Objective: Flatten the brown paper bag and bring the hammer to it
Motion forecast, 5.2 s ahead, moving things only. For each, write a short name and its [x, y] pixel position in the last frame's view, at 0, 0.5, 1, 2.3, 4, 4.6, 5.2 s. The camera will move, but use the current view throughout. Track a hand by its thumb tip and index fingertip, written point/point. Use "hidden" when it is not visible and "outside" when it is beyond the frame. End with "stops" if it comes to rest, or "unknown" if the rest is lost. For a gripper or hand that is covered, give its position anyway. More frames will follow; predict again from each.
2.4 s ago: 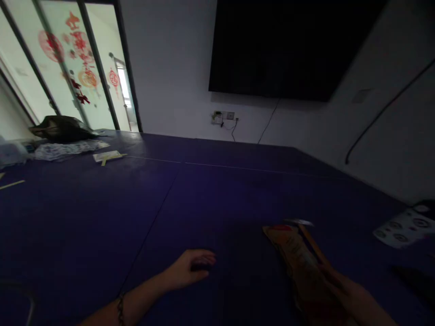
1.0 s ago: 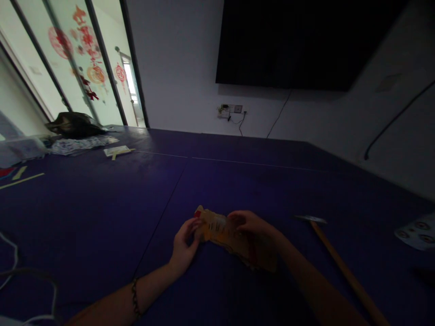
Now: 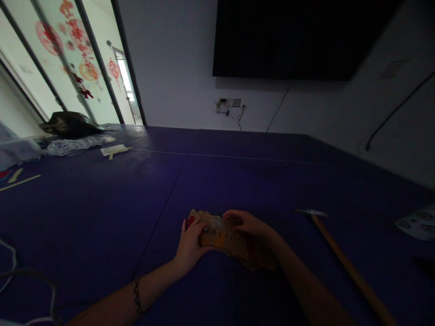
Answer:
left hand: [212, 250]/[209, 227] [212, 249]/[209, 226] [211, 242]/[210, 220] [205, 232]/[201, 234] [206, 228]/[204, 230] [198, 208]/[197, 218] [213, 229]/[209, 229]
right hand: [235, 231]/[223, 220] [240, 221]/[234, 216] [229, 243]/[226, 227] [233, 239]/[236, 239] [241, 225]/[242, 234] [226, 241]/[223, 235] [244, 221]/[245, 230]

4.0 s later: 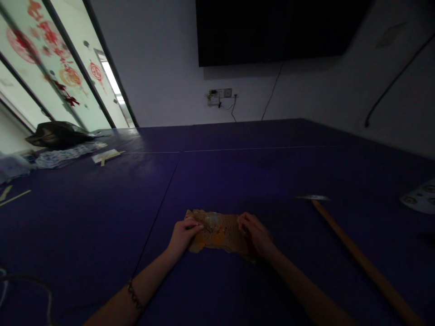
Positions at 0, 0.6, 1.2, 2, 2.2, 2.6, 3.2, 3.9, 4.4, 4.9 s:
left hand: [203, 226]/[202, 229] [193, 207]/[193, 218] [211, 227]/[207, 227] [197, 208]/[198, 220] [199, 210]/[198, 221] [216, 232]/[211, 228] [199, 209]/[196, 218] [204, 214]/[212, 217] [207, 217]/[214, 217] [224, 237]/[223, 225]
right hand: [240, 220]/[241, 229] [225, 237]/[222, 231] [242, 215]/[244, 224] [245, 211]/[250, 214] [221, 238]/[226, 230] [221, 229]/[225, 232] [230, 211]/[232, 218] [213, 227]/[208, 220] [216, 228]/[203, 224] [215, 228]/[213, 232]

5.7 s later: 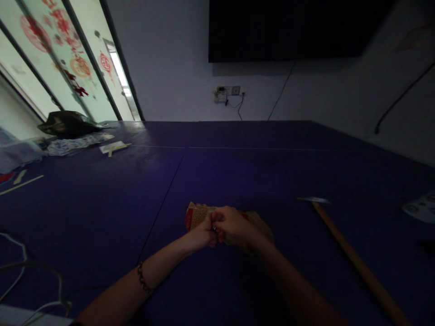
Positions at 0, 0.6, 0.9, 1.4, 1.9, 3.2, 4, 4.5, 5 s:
flat brown paper bag with red print: [235, 226] [235, 226] [235, 226] [235, 226] [235, 226] [227, 231] [209, 237] [195, 226] [186, 223]
bunch of small metal nails: [214, 228] [211, 225] [156, 226] [120, 237] [122, 237] [125, 240] [120, 245] stops
left hand: [218, 241]/[222, 220] [215, 230]/[215, 234] [159, 232]/[160, 235] [114, 244]/[118, 247] [117, 246]/[121, 241] [128, 239]/[124, 238] [201, 237]/[200, 226] [193, 221]/[191, 213] [183, 215]/[182, 208]
right hand: [217, 227]/[207, 230] [211, 222]/[207, 226] [198, 231]/[195, 211] [204, 233]/[201, 208] [207, 235]/[203, 210] [224, 235]/[225, 215] [201, 221]/[206, 211] [202, 229]/[200, 211] [200, 225]/[200, 214]

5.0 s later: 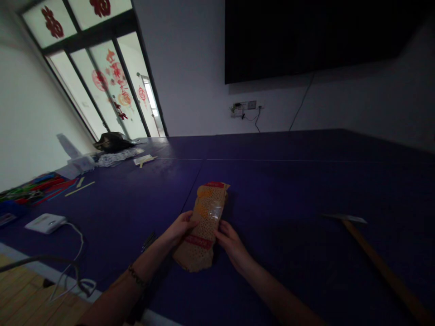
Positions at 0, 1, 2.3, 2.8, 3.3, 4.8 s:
flat brown paper bag with red print: [203, 226] [163, 202] [157, 203] stops
wooden-handled hammer: [376, 261] [376, 261] [376, 261] [379, 260] [323, 251] [176, 216]
left hand: [200, 221]/[200, 215] [164, 195]/[163, 192] [173, 196]/[173, 193] unknown
right hand: [215, 232]/[216, 222] [217, 235]/[218, 229] [219, 234]/[218, 234] [354, 245]/[368, 253] [314, 223]/[316, 234] [224, 233]/[225, 228]

